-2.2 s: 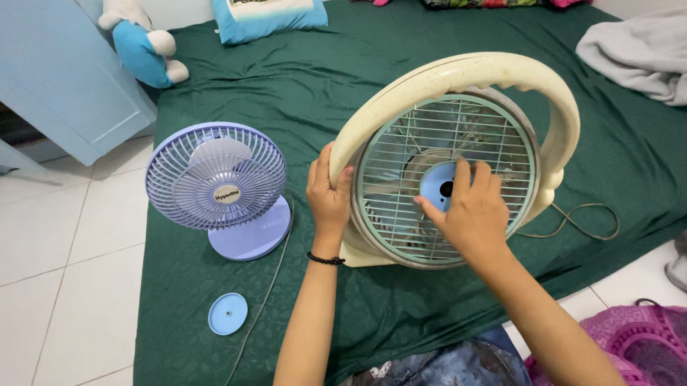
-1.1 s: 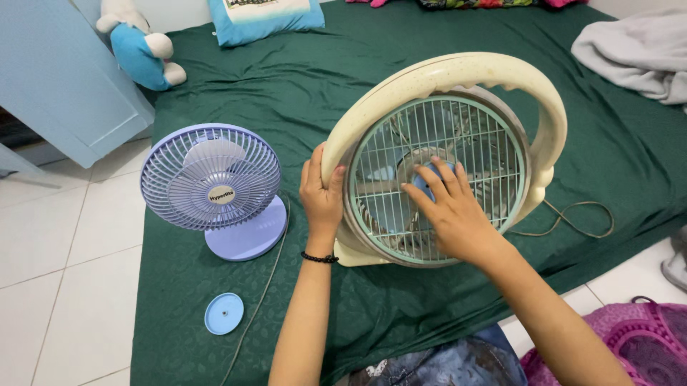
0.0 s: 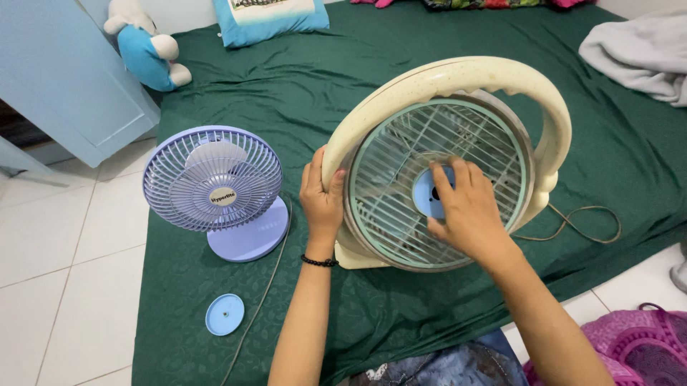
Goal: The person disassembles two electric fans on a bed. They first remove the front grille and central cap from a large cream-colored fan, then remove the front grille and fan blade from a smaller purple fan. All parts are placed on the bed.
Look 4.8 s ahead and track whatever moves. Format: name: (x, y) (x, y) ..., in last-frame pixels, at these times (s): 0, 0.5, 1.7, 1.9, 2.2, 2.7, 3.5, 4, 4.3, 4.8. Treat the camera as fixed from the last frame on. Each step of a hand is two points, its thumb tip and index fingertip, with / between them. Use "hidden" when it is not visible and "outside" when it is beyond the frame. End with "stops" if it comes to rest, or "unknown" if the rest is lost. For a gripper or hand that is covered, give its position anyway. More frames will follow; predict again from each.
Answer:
right hand: (432, 222)/(433, 164) (448, 222)/(416, 172) (440, 217)/(423, 169) (436, 215)/(414, 179) (431, 231)/(418, 179) (410, 206)/(448, 162) (440, 222)/(416, 174) (404, 207)/(455, 169) (410, 209)/(449, 163) (437, 223)/(412, 181)

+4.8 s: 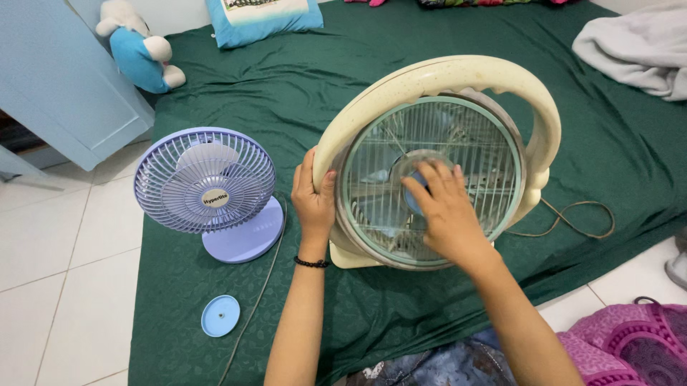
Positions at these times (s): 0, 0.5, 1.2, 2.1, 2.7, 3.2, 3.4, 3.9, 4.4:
right hand: (431, 221)/(406, 179) (412, 203)/(434, 164) (413, 215)/(425, 165) (403, 203)/(444, 163) (417, 217)/(420, 169) (425, 216)/(427, 175) (413, 200)/(462, 163) (417, 216)/(437, 162) (438, 217)/(415, 171)

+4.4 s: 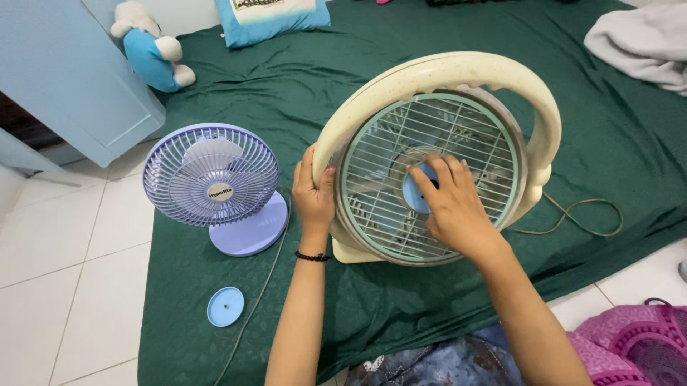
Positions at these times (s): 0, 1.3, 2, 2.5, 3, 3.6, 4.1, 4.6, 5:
right hand: (435, 213)/(411, 167) (428, 215)/(409, 167) (402, 205)/(445, 159) (410, 210)/(427, 158) (432, 210)/(400, 180) (397, 204)/(437, 156) (412, 212)/(419, 160) (426, 222)/(398, 188) (404, 205)/(447, 159)

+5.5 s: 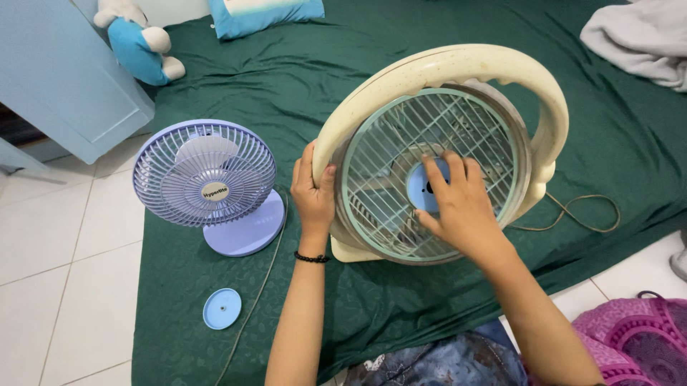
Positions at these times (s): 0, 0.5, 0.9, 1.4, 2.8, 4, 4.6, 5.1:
right hand: (419, 213)/(426, 157) (434, 214)/(403, 180) (417, 194)/(444, 151) (413, 211)/(432, 155) (414, 211)/(439, 157) (398, 203)/(439, 156) (436, 207)/(402, 180) (401, 204)/(437, 149)

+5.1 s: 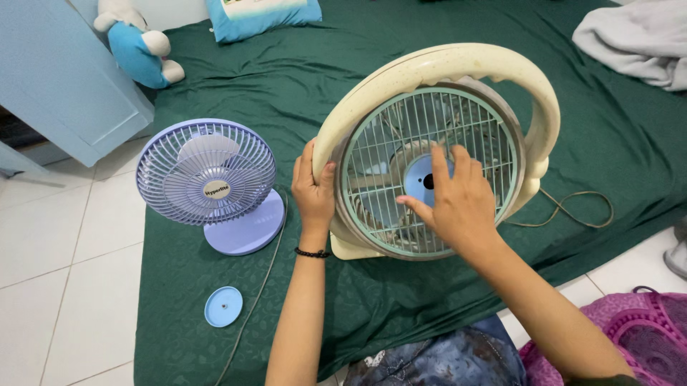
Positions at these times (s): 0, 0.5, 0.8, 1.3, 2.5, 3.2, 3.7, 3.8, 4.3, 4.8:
right hand: (402, 201)/(438, 147) (412, 207)/(421, 157) (429, 197)/(401, 174) (410, 192)/(448, 149) (417, 206)/(416, 167) (415, 208)/(416, 158) (433, 211)/(401, 183) (434, 215)/(401, 188) (398, 199)/(440, 148) (423, 218)/(417, 169)

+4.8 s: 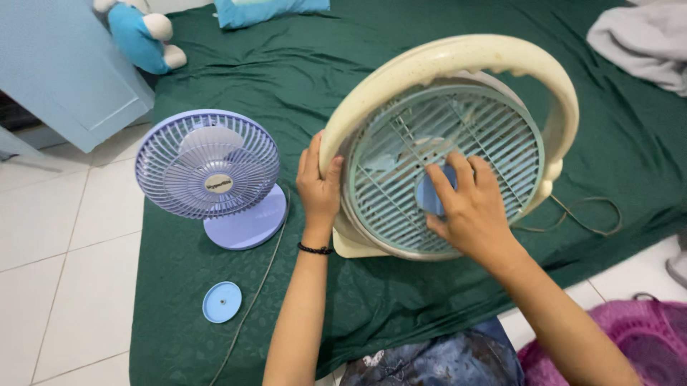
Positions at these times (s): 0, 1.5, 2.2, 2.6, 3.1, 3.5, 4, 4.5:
round light-blue fan grille: (445, 173) (623, 231) (552, 253) (488, 286) (333, 270) (225, 306) (224, 298) (207, 310)
left hand: (342, 156)/(322, 133) (346, 154)/(320, 129) (340, 227)/(325, 202) (280, 304)/(280, 286) (210, 351)/(213, 331) outside/(158, 373) outside/(152, 384) (191, 378)/(161, 384)
right hand: (432, 216)/(429, 166) (592, 264)/(657, 237) (545, 283)/(593, 242) (483, 297)/(466, 248) (345, 266)/(329, 245) (233, 309)/(233, 266) (217, 320)/(215, 271) (217, 319)/(215, 282)

